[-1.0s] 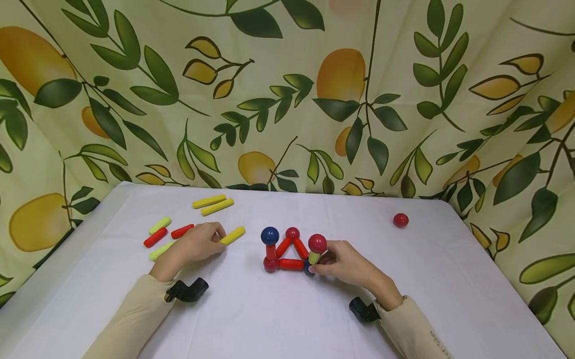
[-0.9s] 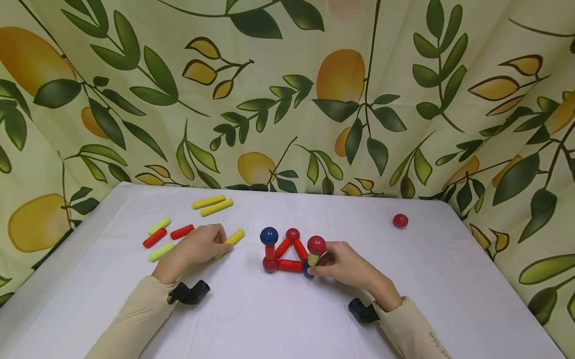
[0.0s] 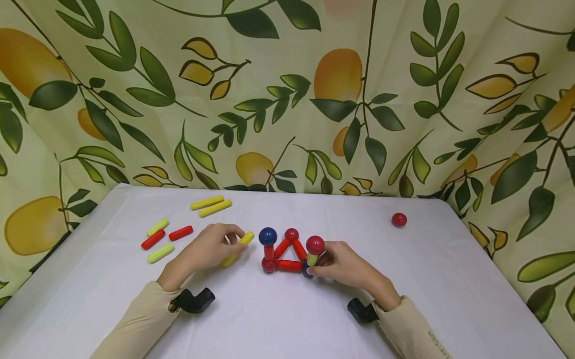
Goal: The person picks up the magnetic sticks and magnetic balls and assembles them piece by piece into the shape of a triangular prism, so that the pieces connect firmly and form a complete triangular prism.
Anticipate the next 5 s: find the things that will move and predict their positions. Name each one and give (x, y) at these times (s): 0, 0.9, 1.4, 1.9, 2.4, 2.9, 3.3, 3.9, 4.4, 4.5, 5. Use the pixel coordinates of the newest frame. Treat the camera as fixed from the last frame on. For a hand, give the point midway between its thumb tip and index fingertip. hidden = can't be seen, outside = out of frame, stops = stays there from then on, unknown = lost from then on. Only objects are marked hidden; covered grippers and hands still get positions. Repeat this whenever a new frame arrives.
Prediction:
long yellow magnetic stick: (238, 249) (246, 240) (252, 228) (260, 226) (286, 248) stops
left hand: (247, 247) (252, 238) (255, 225) (262, 223) (289, 249) (296, 254) (297, 255) (293, 254) (294, 260) (294, 260) (294, 265)

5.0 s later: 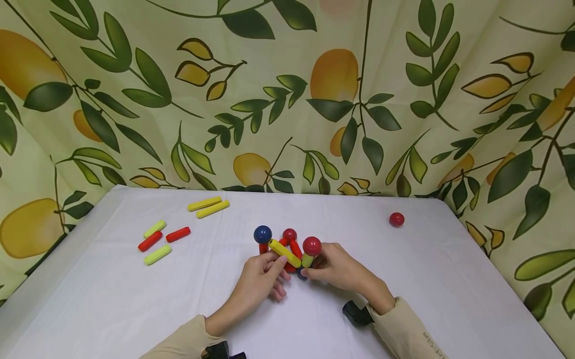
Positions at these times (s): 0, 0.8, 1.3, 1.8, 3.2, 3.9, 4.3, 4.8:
left hand: (292, 265) (258, 256) (270, 252) (270, 252) (224, 226) (203, 230) (193, 234) (194, 240)

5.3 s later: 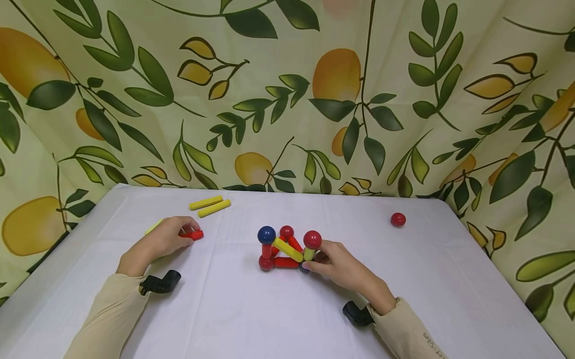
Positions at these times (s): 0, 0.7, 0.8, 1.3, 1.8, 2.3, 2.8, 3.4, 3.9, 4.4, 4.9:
long yellow magnetic stick: (288, 249) (288, 249) (288, 249) (288, 249) (288, 249) (288, 249) (288, 249) (288, 249) (288, 249) (288, 249) (303, 256)
short red magnetic stick: (193, 235) (219, 225) (223, 224) (236, 220) (248, 223) (271, 224) (286, 230) (288, 236) (288, 240) (289, 240) (303, 244)
left hand: (197, 239) (223, 229) (227, 227) (240, 224) (251, 228) (275, 227) (292, 234) (293, 242) (292, 246) (286, 238) (273, 228)
right hand: (306, 263) (305, 264) (305, 265) (304, 267) (304, 267) (304, 267) (304, 267) (303, 266) (303, 266) (303, 265) (315, 255)

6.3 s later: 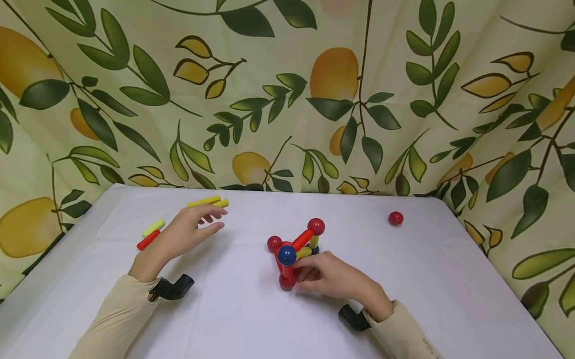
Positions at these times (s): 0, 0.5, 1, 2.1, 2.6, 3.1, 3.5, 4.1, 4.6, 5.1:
long yellow magnetic stick: (303, 253) (302, 252) hidden (295, 245) stops
short light green magnetic stick: hidden hidden hidden (175, 254) (200, 248) (231, 252) (255, 253) (271, 261) stops
left hand: (225, 221) (205, 233) (184, 247) (180, 259) (204, 254) (232, 257) (256, 256) (273, 264) (277, 268) (274, 281)
right hand: (295, 286) (294, 287) (296, 288) (304, 280) (305, 277) (307, 273) stops

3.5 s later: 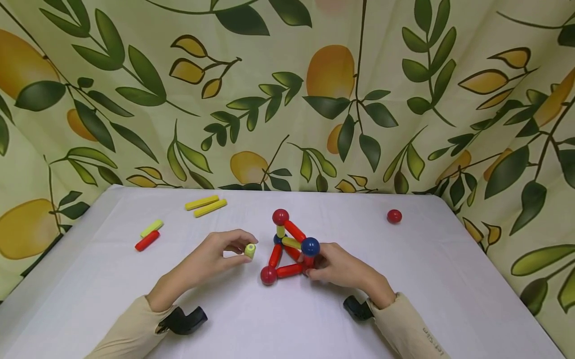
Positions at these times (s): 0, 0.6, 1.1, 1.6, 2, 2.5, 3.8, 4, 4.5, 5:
short light green magnetic stick: (250, 252) (265, 260) stops
red magnetic ball: (394, 215) (394, 215) (394, 215) (394, 215) (394, 215) (394, 215) (394, 215) (400, 211) (394, 216) (378, 215)
left hand: (254, 256) (271, 263) (274, 267) (271, 280) stops
right hand: (304, 272) (305, 272) (305, 271) (305, 271) (319, 254) (341, 232) (386, 213) (393, 213) (395, 219) (379, 217)

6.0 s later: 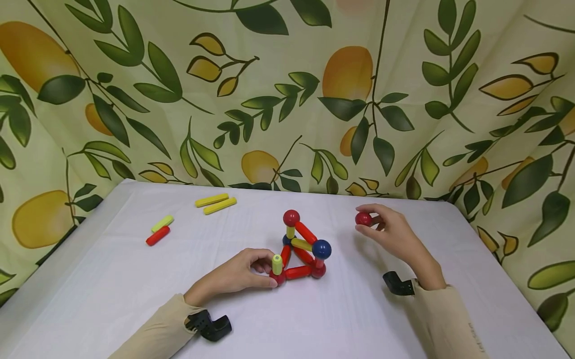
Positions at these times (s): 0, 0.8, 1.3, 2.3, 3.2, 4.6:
magnetic stick and ball structure: (299, 254) (299, 254) (299, 254) (296, 258) (288, 259) (298, 253)
red magnetic ball: (363, 219) (348, 219) (332, 226) (288, 245) (277, 252) (277, 252)
right hand: (362, 221) (348, 222) (331, 231) (286, 252) (274, 261) (316, 248)

